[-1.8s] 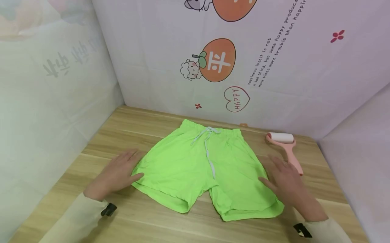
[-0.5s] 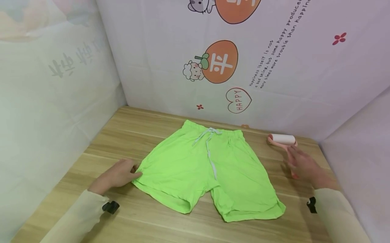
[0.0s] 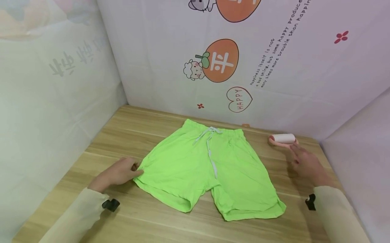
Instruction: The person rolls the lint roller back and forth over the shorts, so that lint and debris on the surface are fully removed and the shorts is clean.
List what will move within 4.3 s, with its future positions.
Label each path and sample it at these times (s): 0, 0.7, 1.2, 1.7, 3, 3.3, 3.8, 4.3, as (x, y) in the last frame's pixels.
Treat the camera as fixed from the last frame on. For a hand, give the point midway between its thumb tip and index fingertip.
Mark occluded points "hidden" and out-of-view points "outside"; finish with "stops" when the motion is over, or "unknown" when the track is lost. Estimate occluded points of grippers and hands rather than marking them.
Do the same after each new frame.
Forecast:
pink lint roller with white roll: (286, 144) (276, 136) (237, 126) (186, 139) (155, 166) (164, 169) (190, 170) (213, 168)
right hand: (296, 153) (291, 140) (255, 128) (203, 135) (173, 162) (184, 162) (210, 160) (233, 162)

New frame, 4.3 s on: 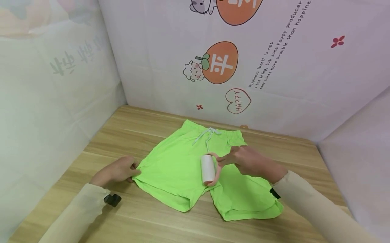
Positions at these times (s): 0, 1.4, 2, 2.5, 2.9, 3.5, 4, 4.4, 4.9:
pink lint roller with white roll: (212, 168) (265, 178) (282, 187) (290, 188) (275, 180) (257, 166) (232, 163) (217, 162) (197, 161)
right hand: (232, 162) (291, 178) (309, 188) (317, 190) (300, 179) (278, 163) (253, 158) (236, 154) (216, 153)

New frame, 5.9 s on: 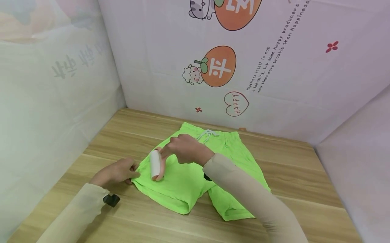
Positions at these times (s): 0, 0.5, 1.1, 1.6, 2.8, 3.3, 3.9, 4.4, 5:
pink lint roller with white roll: (158, 163) (149, 158) (168, 152) (191, 150) (247, 152) (255, 155) (264, 160) (271, 164) (274, 162)
right hand: (174, 154) (167, 151) (186, 146) (208, 144) (268, 149) (276, 154) (286, 159) (296, 163) (296, 159)

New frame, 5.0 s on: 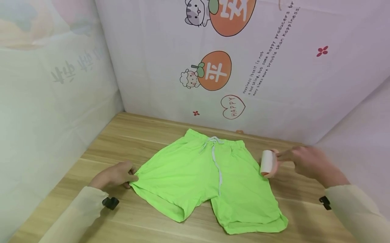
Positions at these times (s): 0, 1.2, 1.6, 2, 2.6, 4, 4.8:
pink lint roller with white roll: (271, 163) (228, 154) (213, 152) (203, 151) (189, 148) (185, 138) (219, 136)
right hand: (292, 160) (245, 148) (231, 146) (220, 145) (204, 144) (200, 137) (240, 136)

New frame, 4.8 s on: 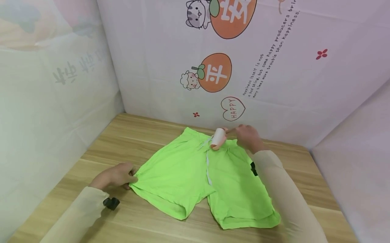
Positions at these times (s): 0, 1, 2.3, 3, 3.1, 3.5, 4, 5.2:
pink lint roller with white roll: (219, 138) (262, 147) (216, 148) (190, 148) (186, 148) (169, 152) (154, 159) (199, 159)
right hand: (240, 138) (278, 145) (234, 143) (204, 142) (200, 143) (184, 146) (172, 152) (216, 154)

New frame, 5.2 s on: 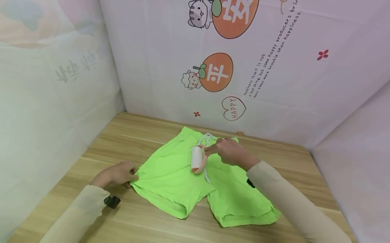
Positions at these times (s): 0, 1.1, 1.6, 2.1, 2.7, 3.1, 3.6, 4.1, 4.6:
pink lint roller with white roll: (200, 158) (244, 161) (251, 164) (259, 169) (276, 176) (278, 180) (265, 183) (246, 180) (218, 174)
right hand: (217, 154) (263, 158) (271, 161) (280, 166) (299, 175) (300, 177) (286, 178) (265, 173) (238, 167)

